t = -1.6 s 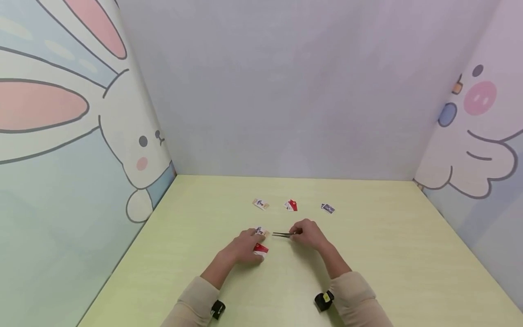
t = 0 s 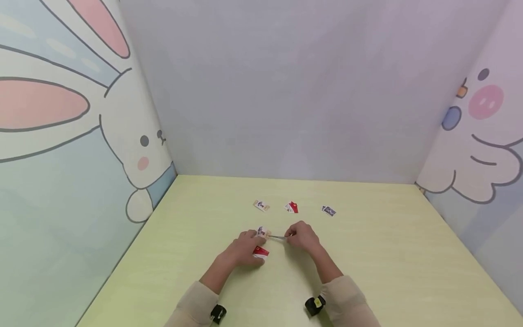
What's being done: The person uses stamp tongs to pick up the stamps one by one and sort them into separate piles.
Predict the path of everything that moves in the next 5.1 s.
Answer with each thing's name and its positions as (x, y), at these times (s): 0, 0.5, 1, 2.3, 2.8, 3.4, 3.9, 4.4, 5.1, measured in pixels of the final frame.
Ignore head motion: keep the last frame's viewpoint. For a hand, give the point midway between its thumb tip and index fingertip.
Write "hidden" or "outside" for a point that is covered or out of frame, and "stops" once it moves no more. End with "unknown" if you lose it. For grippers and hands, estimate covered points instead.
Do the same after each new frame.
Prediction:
metal stamp tongs: (279, 238) (283, 236) (286, 228) (279, 215) (278, 215) (278, 218) (284, 224) (286, 229) (287, 237)
beige and purple stamp: (263, 233) (266, 230) (269, 224) (265, 207) stops
left hand: (265, 254) (263, 256) (256, 258) (257, 275) (260, 279) (261, 277) (260, 273) stops
right hand: (287, 242) (290, 242) (293, 234) (286, 219) (285, 220) (287, 224) (292, 231) (294, 236) (295, 245)

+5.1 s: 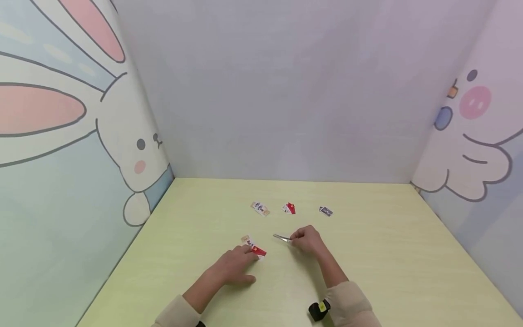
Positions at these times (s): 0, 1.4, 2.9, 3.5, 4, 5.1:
metal stamp tongs: (284, 238) (280, 255) (275, 255) (279, 251) (290, 243) (301, 232)
red and white stamp: (258, 252) (258, 252) (257, 251) (263, 247) (273, 238) (286, 227)
left hand: (256, 274) (257, 274) (257, 275) (254, 269) (253, 265) (249, 262)
right hand: (292, 245) (288, 261) (282, 260) (287, 257) (298, 248) (310, 238)

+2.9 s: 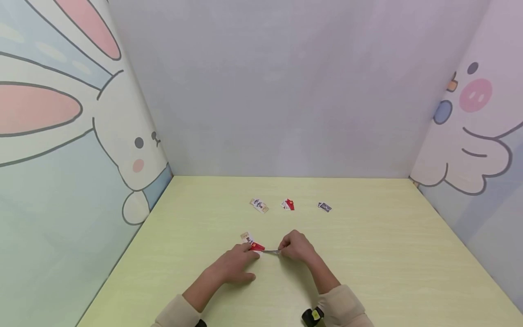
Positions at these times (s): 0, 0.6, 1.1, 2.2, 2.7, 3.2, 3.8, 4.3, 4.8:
metal stamp tongs: (274, 252) (278, 248) (289, 240) (300, 229) (307, 222) (310, 215) (307, 210) (305, 210) (308, 214)
red and white stamp: (257, 248) (262, 244) (272, 235) (285, 224) (291, 216) (295, 208) (294, 203) stops
left hand: (256, 272) (253, 266) (253, 262) (248, 259) stops
right hand: (281, 257) (287, 253) (297, 245) (309, 234) (315, 227) (319, 221) (315, 215) (313, 215) (317, 221)

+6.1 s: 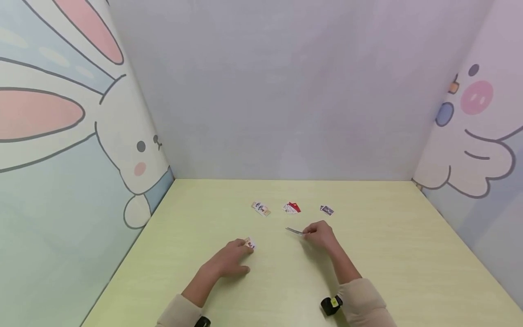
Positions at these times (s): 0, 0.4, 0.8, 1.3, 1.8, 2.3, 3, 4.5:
metal stamp tongs: (297, 232) (290, 235) (283, 238) (275, 241) (269, 243) (263, 242) stops
right hand: (306, 239) (298, 241) (290, 245) (281, 247) (275, 249) (269, 247) (270, 247) (274, 245)

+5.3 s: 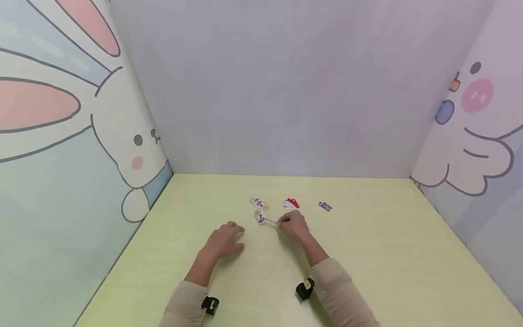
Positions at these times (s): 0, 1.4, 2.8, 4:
metal stamp tongs: (272, 222) (279, 210) (298, 228) (330, 235)
beige and purple stamp: (259, 217) (267, 206) stops
left hand: (242, 241) (248, 235) (247, 247) (267, 254)
right hand: (280, 227) (288, 218) (306, 238) (339, 246)

